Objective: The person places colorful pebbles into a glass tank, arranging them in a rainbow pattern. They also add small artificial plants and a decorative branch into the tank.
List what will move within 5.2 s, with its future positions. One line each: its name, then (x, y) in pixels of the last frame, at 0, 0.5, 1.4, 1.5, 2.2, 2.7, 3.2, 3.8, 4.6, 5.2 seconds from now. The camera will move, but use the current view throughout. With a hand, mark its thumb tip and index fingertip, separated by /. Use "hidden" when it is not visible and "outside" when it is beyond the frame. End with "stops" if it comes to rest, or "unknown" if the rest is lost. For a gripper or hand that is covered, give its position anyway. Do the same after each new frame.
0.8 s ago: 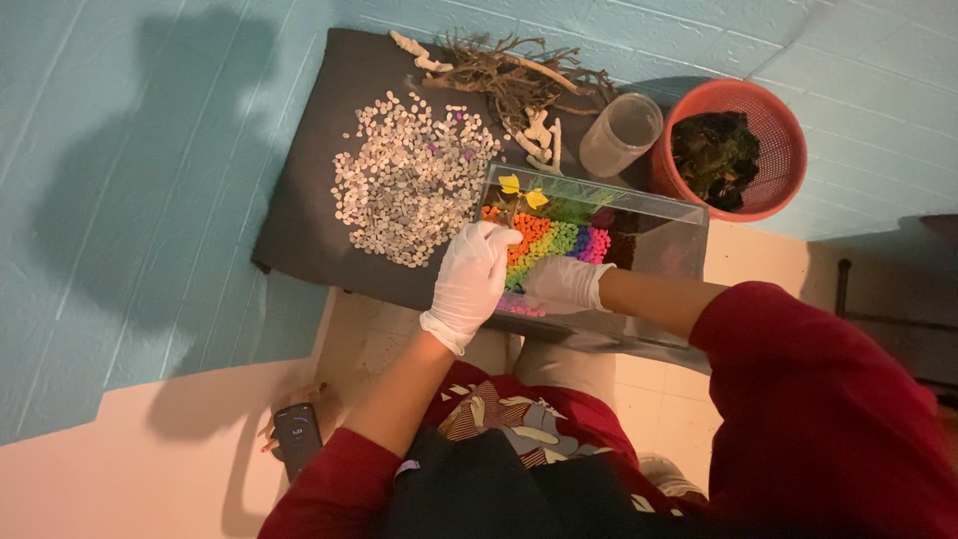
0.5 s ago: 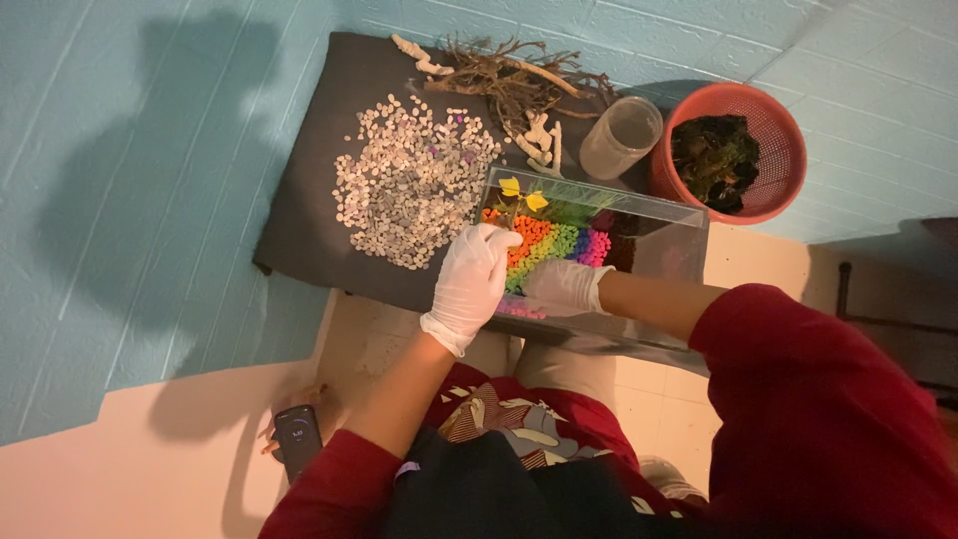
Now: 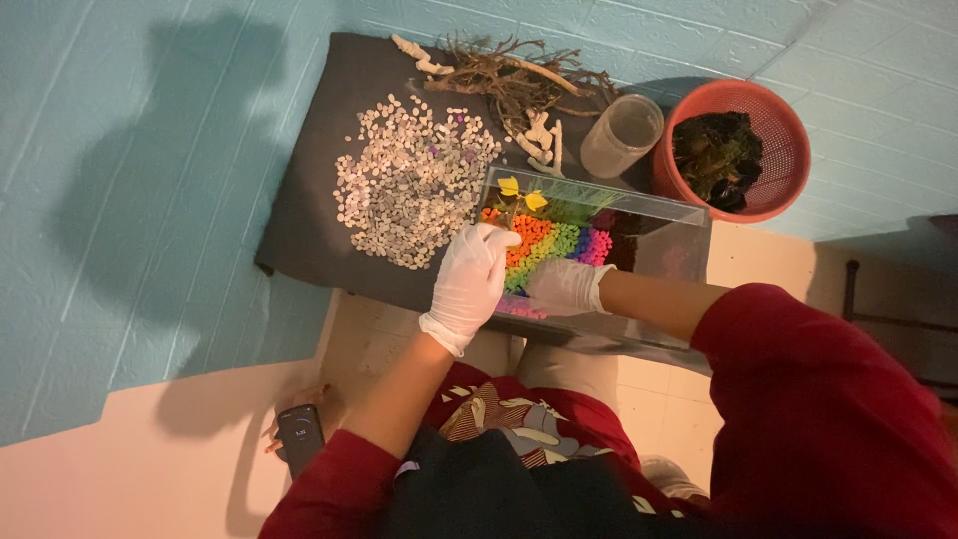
right hand: (543, 310)/(551, 302) (541, 309)/(547, 301) (535, 314)/(539, 303) (535, 315)/(540, 305) (538, 314)/(549, 306) (521, 302)/(539, 289) (518, 300)/(526, 296) (570, 317)/(572, 319) (545, 309)/(560, 315) (545, 299)/(568, 296)

